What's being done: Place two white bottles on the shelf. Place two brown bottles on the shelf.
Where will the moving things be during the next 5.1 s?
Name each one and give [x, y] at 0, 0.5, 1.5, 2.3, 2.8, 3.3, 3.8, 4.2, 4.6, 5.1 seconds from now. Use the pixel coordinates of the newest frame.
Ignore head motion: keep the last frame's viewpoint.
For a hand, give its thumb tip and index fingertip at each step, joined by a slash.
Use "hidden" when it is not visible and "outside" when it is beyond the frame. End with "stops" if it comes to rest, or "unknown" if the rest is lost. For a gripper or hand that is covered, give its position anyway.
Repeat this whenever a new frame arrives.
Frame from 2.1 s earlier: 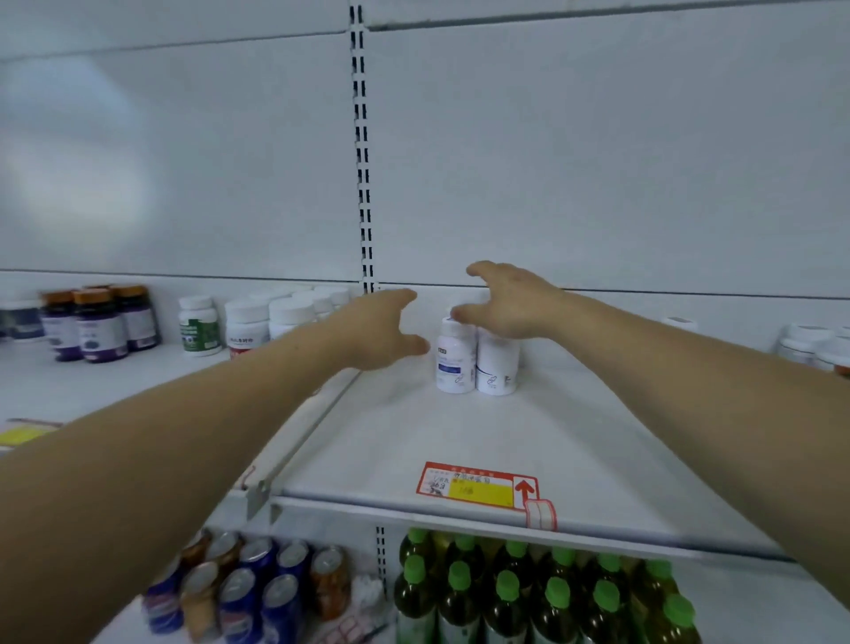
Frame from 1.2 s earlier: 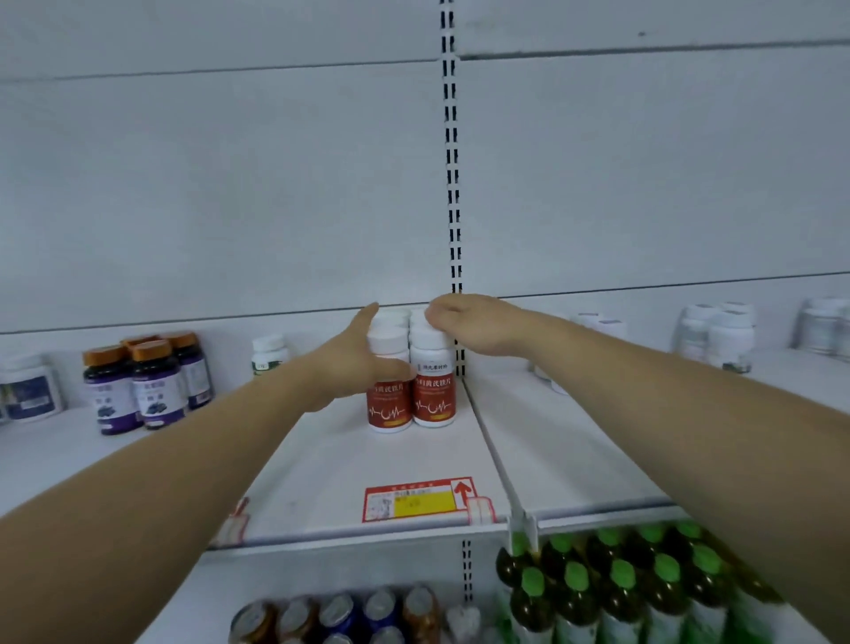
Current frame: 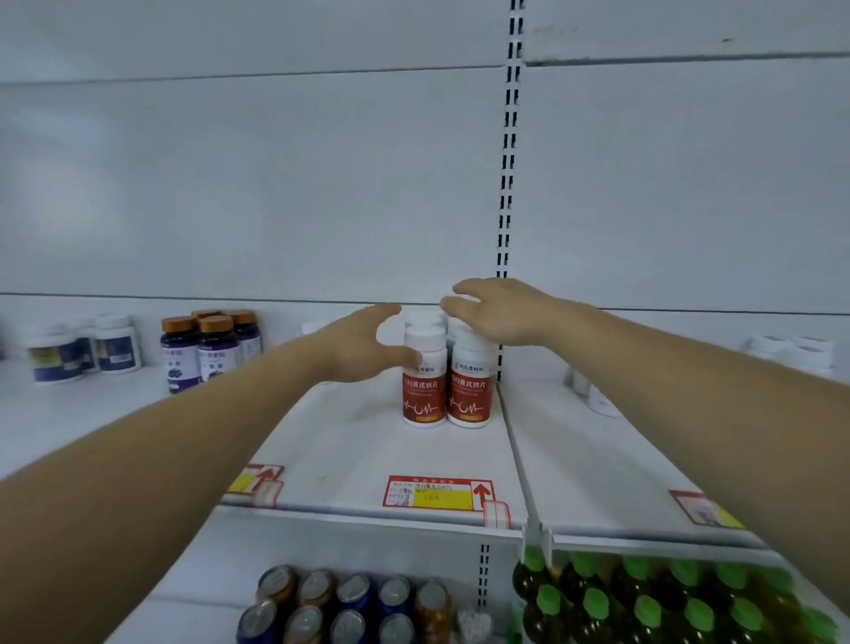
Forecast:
white bottle with blue and yellow label: [54, 355] [54, 355] [54, 355] [54, 355] [54, 355] [54, 355] [54, 355] [54, 355] [52, 353] [76, 354]
left hand: [420, 354]/[397, 299] [274, 391]/[264, 344] [260, 429]/[275, 400] [178, 366]/[173, 316] [191, 367]/[205, 323] [195, 367]/[205, 319] [75, 392]/[110, 359] [17, 394]/[47, 367] [32, 362]/[42, 319] [59, 365]/[86, 313]
right hand: [438, 297]/[451, 284] [318, 323]/[331, 281] [318, 349]/[329, 322] [192, 345]/[233, 295] [201, 341]/[218, 320] [200, 344]/[222, 321] [107, 317]/[153, 285] [68, 341]/[109, 319] [69, 342]/[112, 309] [111, 339]/[128, 318]

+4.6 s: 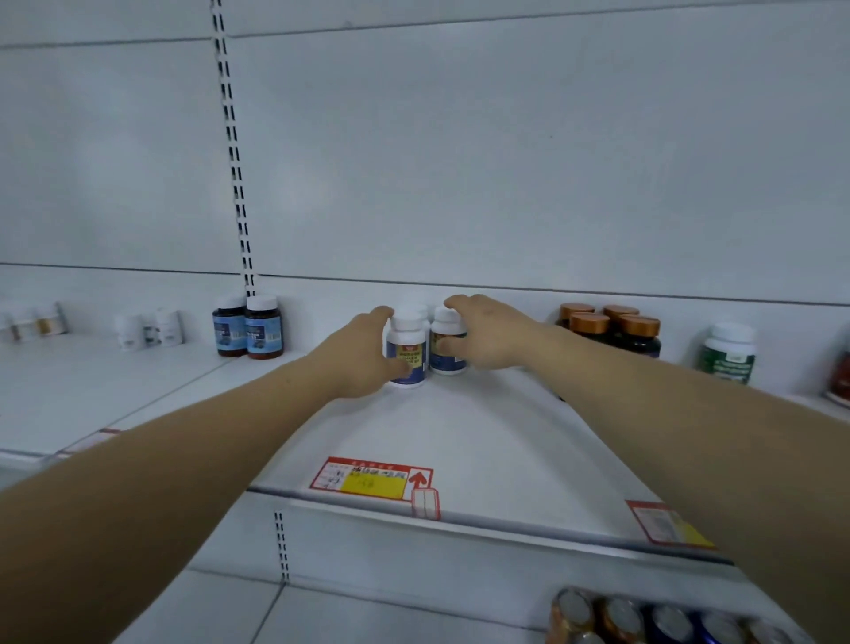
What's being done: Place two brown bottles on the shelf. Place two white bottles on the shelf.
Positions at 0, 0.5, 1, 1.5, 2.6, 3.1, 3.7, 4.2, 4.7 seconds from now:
left hand: [411, 362]/[395, 311] [413, 364]/[417, 304] [421, 369]/[421, 315] [419, 357]/[421, 316] [189, 368]/[195, 327] [220, 351]/[215, 297] [243, 335]/[249, 291] [182, 331]/[188, 299] [80, 365]/[101, 333]
right hand: [433, 339]/[445, 300] [454, 335]/[453, 310] [447, 334]/[456, 308] [449, 328]/[459, 288] [252, 322]/[279, 286] [244, 330]/[268, 288] [268, 323]/[276, 295] [215, 298]/[237, 261] [112, 331]/[146, 291]

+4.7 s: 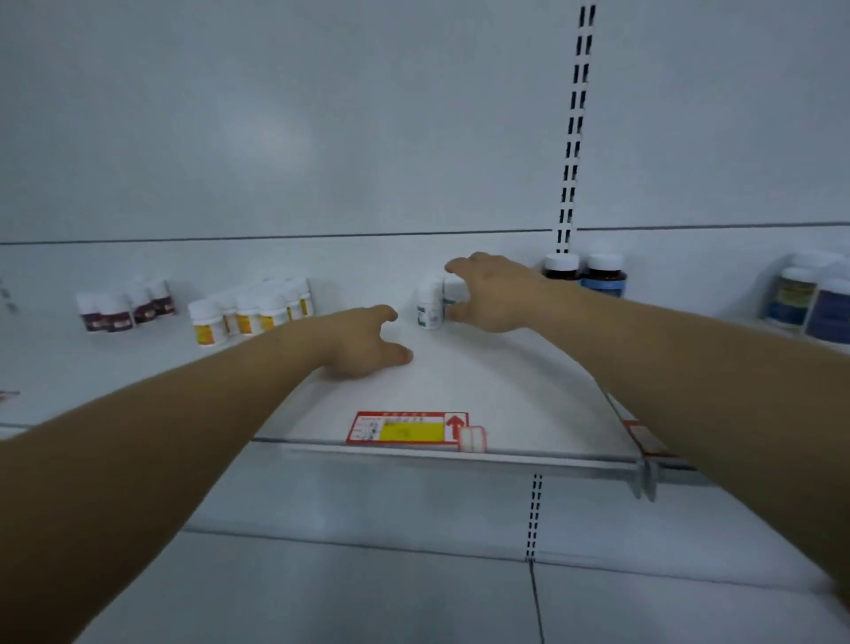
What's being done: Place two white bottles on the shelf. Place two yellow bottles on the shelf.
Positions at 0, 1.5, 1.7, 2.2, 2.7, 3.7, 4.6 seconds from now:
left hand: [414, 348]/[394, 310] [442, 308]/[436, 289] [438, 312]/[438, 270] [433, 313]/[427, 286] [432, 319]/[429, 275] [297, 310]/[285, 265] [224, 330]/[229, 282]
right hand: [439, 307]/[446, 259] [465, 290]/[458, 273] [461, 291]/[456, 275] [463, 287]/[455, 275] [463, 287]/[455, 275] [344, 271]/[357, 240] [259, 321]/[291, 279]

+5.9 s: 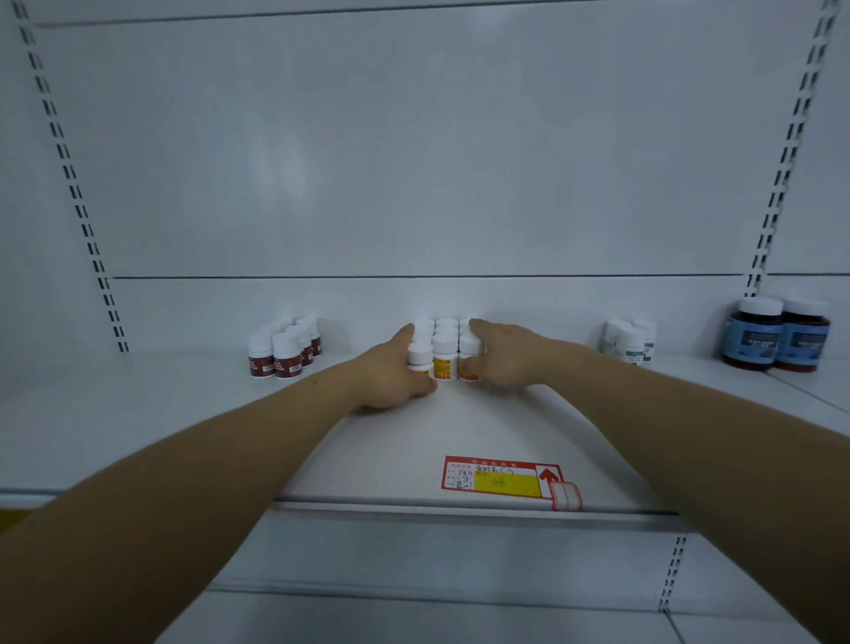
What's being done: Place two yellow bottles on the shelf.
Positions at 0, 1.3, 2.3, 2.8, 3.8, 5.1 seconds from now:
left hand: [436, 383]/[425, 330] [452, 386]/[424, 318] [456, 388]/[444, 325] [454, 378]/[441, 321] [446, 359]/[440, 323] [439, 370]/[423, 342]
right hand: [458, 363]/[466, 342] [460, 365]/[469, 341] [464, 365]/[471, 335] [466, 359]/[466, 321] [471, 348]/[470, 338] [458, 363]/[457, 344]

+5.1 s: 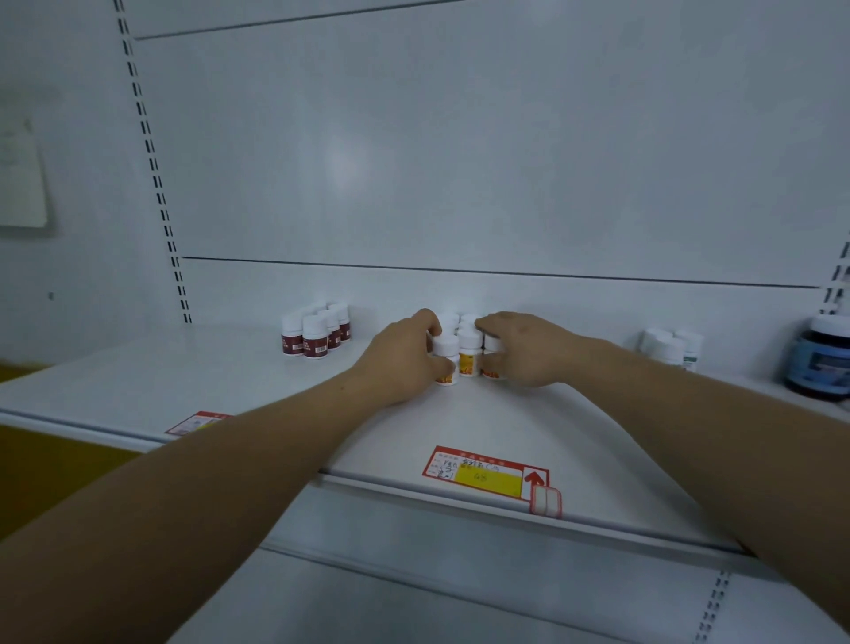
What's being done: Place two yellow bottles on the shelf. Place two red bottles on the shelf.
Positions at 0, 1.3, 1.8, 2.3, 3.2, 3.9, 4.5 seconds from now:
left hand: [452, 363]/[440, 334] [429, 341]/[409, 304] [307, 340]/[293, 328] [284, 345]/[288, 306] [299, 341]/[311, 314] [305, 346]/[308, 299] [303, 354]/[314, 298]
right hand: [473, 359]/[477, 340] [466, 327]/[474, 292] [366, 304]/[390, 273] [321, 310]/[349, 283] [304, 339]/[320, 330] [305, 334]/[327, 321] [306, 342]/[328, 330]

